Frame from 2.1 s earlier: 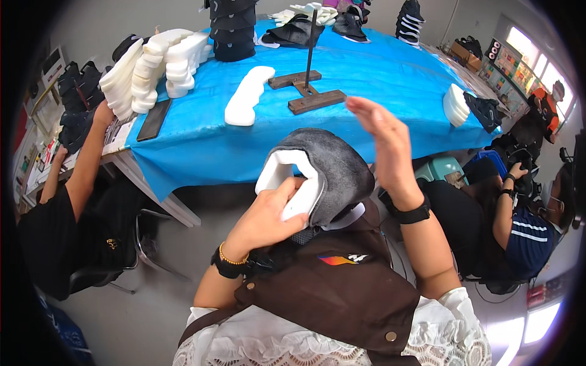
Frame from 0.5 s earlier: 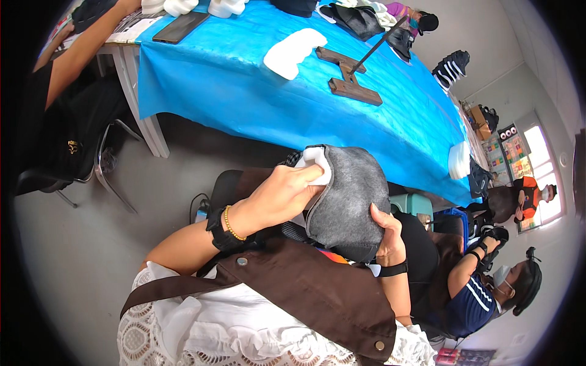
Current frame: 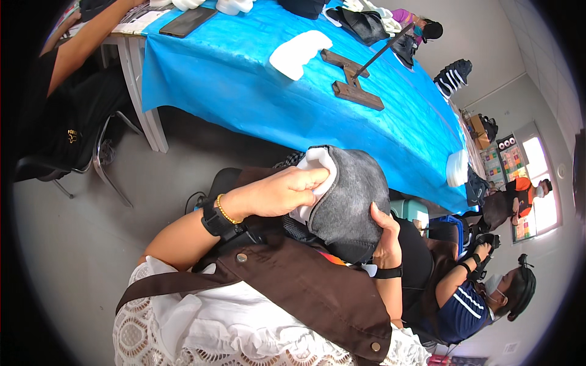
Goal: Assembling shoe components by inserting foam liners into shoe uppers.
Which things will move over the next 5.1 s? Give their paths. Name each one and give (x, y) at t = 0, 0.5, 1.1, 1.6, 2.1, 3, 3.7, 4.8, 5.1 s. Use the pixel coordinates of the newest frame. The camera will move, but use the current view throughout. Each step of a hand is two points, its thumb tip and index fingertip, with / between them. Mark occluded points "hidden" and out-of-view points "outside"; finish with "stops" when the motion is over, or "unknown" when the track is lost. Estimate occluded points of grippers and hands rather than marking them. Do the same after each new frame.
white foam liner: (319, 176) (316, 175) (303, 190) (304, 187) (306, 204) (307, 203) (303, 206) (313, 187) (322, 176)
left hand: (314, 199)/(319, 194) (305, 183)/(310, 183) (319, 174)/(320, 182) (312, 164)/(313, 164) (319, 181)/(315, 183) (316, 173)/(314, 184) (314, 165)/(315, 183) (314, 216)/(315, 205) (323, 206)/(323, 195)
right hand: (372, 204)/(355, 194) (373, 198)/(358, 187) (368, 201)/(353, 188) (363, 202)/(352, 187) (369, 216)/(359, 194) (371, 217)/(362, 197) (366, 221)/(360, 200) (370, 212)/(361, 196) (375, 208)/(366, 193)

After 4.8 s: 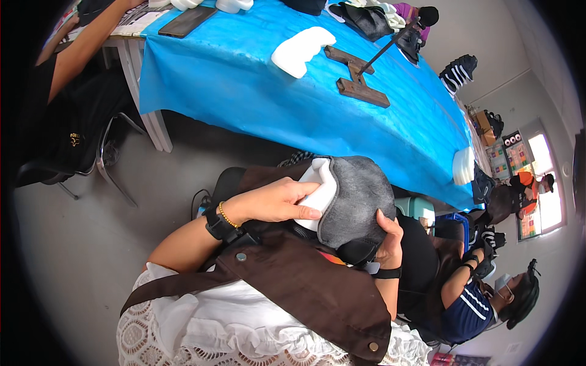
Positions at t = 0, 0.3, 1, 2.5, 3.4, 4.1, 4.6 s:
grey and black shoe upper: (357, 205) (361, 205) (362, 206) (373, 190) (369, 181) (347, 186) (339, 183)
white foam liner: (318, 188) (327, 175) (327, 181) (344, 156) (337, 158) (308, 177) (296, 183)
left hand: (319, 217)/(320, 205) (328, 207)/(328, 195) (318, 222)/(329, 199) (343, 194)/(334, 168) (320, 231)/(311, 208) (288, 230)/(312, 189) (304, 207)/(308, 203)
right hand: (376, 212)/(367, 195) (381, 208)/(372, 192) (380, 208)/(371, 191) (336, 230)/(345, 207) (398, 204)/(389, 187) (361, 203)/(354, 183) (345, 210)/(344, 202)

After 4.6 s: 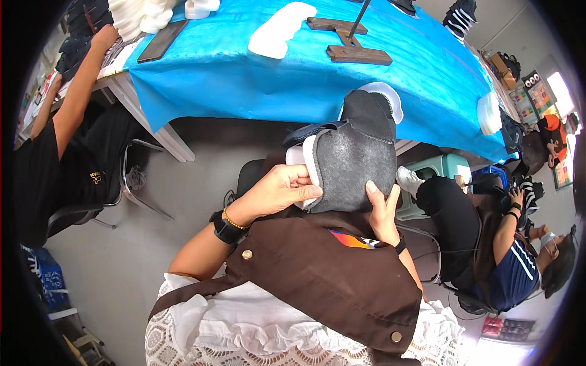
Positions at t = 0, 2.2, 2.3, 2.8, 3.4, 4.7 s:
grey and black shoe upper: (354, 156) (345, 158) (347, 157) (349, 159) (351, 154) (362, 180)
white foam liner: (307, 165) (306, 165) (307, 171) (307, 186) (312, 182) (318, 179)
left hand: (319, 189)/(325, 184) (322, 193)/(317, 185) (321, 176)/(320, 168) (301, 147)/(317, 155) (304, 148)/(319, 156) (311, 176)/(313, 185)
right hand: (367, 183)/(366, 174) (366, 171)/(360, 175) (366, 172)/(357, 177) (366, 177)/(356, 177) (374, 178)/(368, 158) (364, 157)/(362, 147)

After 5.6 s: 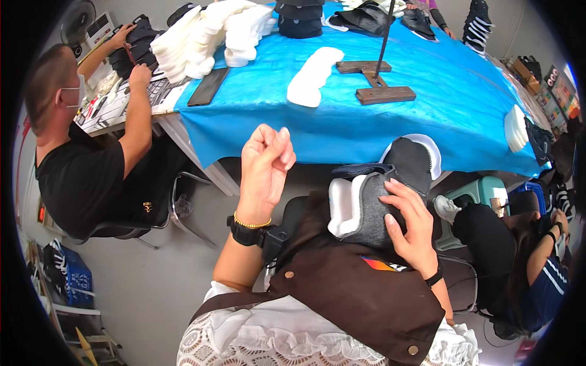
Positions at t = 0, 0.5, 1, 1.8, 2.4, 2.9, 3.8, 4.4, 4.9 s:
grey and black shoe upper: (385, 194) (387, 193) (386, 194) (386, 192) (390, 192) (428, 181) (430, 185) (401, 193) (397, 188)
white foam liner: (346, 208) (348, 207) (349, 208) (348, 207) (351, 208) (359, 200) (359, 164) hidden hidden
left hand: (285, 133)/(270, 142) (266, 115)/(243, 143) (270, 110)/(246, 135) (286, 113)/(261, 134) (358, 174)/(375, 181) (376, 208)/(384, 190) (355, 143)/(366, 151) (362, 205)/(365, 176) (322, 160)/(334, 152)
right hand: (389, 214)/(386, 199) (389, 214)/(387, 201) (389, 214)/(387, 201) (389, 214)/(386, 201) (390, 214)/(390, 198) (463, 203)/(435, 179) (393, 201)/(390, 184) (394, 187)/(384, 171) (388, 180)/(372, 168)

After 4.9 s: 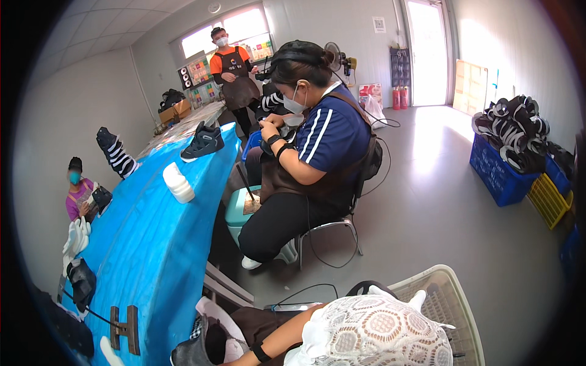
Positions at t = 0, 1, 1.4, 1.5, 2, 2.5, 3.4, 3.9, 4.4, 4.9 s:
grey and black shoe upper: (209, 340) (202, 341) (186, 334) (192, 330) (196, 331) (207, 331) (216, 327) (219, 323) (214, 324) (213, 332)
right hand: (197, 355)/(192, 358) (191, 352)/(187, 359) (189, 318)/(179, 325) (193, 312)/(181, 322) (202, 333)/(190, 343) (201, 336)/(199, 346) (214, 347)/(213, 337) (219, 336)/(211, 335) (213, 341)/(214, 342) (231, 342)/(232, 342)

